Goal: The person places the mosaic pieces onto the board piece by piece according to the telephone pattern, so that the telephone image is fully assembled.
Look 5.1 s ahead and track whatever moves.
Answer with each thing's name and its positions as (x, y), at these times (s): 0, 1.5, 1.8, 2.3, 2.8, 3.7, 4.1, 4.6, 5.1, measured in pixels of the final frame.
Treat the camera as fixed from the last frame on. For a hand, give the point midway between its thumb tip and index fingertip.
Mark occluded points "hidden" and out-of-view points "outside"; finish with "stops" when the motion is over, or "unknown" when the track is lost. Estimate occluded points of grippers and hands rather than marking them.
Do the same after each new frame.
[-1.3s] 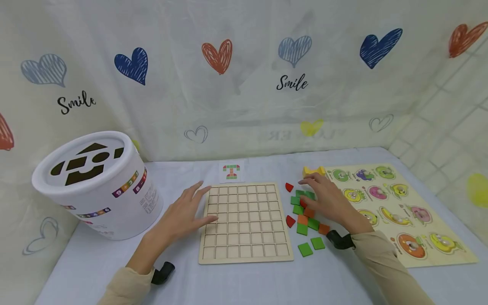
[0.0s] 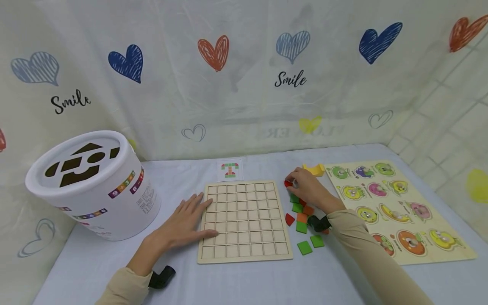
red quarter-circle tile: (288, 184) (288, 183) (285, 181) (278, 185) (271, 186) (264, 192) (261, 194) stops
right hand: (293, 186) (293, 187) (288, 184) (282, 189) (275, 190) (268, 192) stops

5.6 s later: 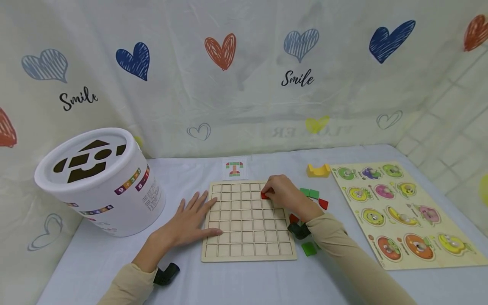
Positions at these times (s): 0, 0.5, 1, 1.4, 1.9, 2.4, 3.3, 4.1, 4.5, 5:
green square tile: (313, 194) (313, 194) (313, 194) (312, 194) (313, 194) (316, 195) (264, 191) (256, 195) stops
right hand: (270, 194) (290, 190) (319, 194) (317, 196) (319, 196) (320, 196) (269, 191) (260, 194) stops

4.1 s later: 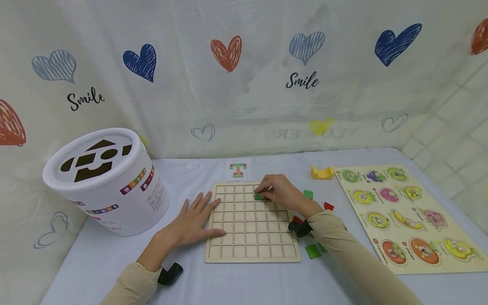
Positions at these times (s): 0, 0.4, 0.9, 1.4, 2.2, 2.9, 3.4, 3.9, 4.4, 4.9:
right hand: (263, 196) (264, 195) (263, 195) (262, 196) (279, 190) (310, 196) (313, 193) (314, 193) (315, 194) (305, 190)

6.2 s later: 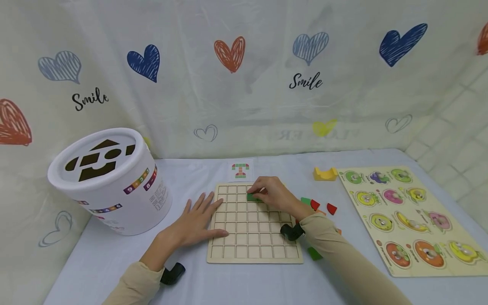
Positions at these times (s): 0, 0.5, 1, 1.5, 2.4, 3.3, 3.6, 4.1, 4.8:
right hand: (256, 197) (256, 197) (256, 197) (255, 198) (298, 198) (309, 201) stops

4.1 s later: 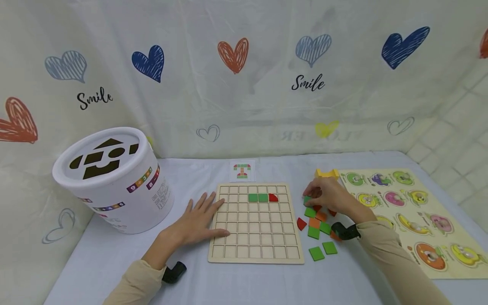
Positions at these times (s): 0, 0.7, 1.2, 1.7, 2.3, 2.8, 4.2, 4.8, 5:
green square tile: (307, 200) (305, 199) (272, 196) (250, 196) (243, 198) stops
right hand: (312, 202) (310, 201) (276, 198) (253, 198) (248, 198) (247, 198) (249, 200) (291, 194) (307, 201)

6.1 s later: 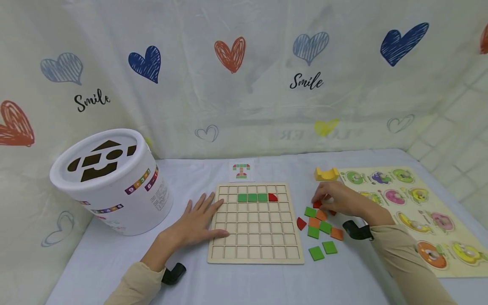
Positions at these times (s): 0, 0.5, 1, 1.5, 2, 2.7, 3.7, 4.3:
red quarter-circle tile: (317, 204) (318, 203) (316, 203) (287, 192) (238, 198) (233, 199) stops
right hand: (322, 209) (323, 208) (322, 207) (293, 195) (245, 200) (238, 199) (236, 202) (243, 202)

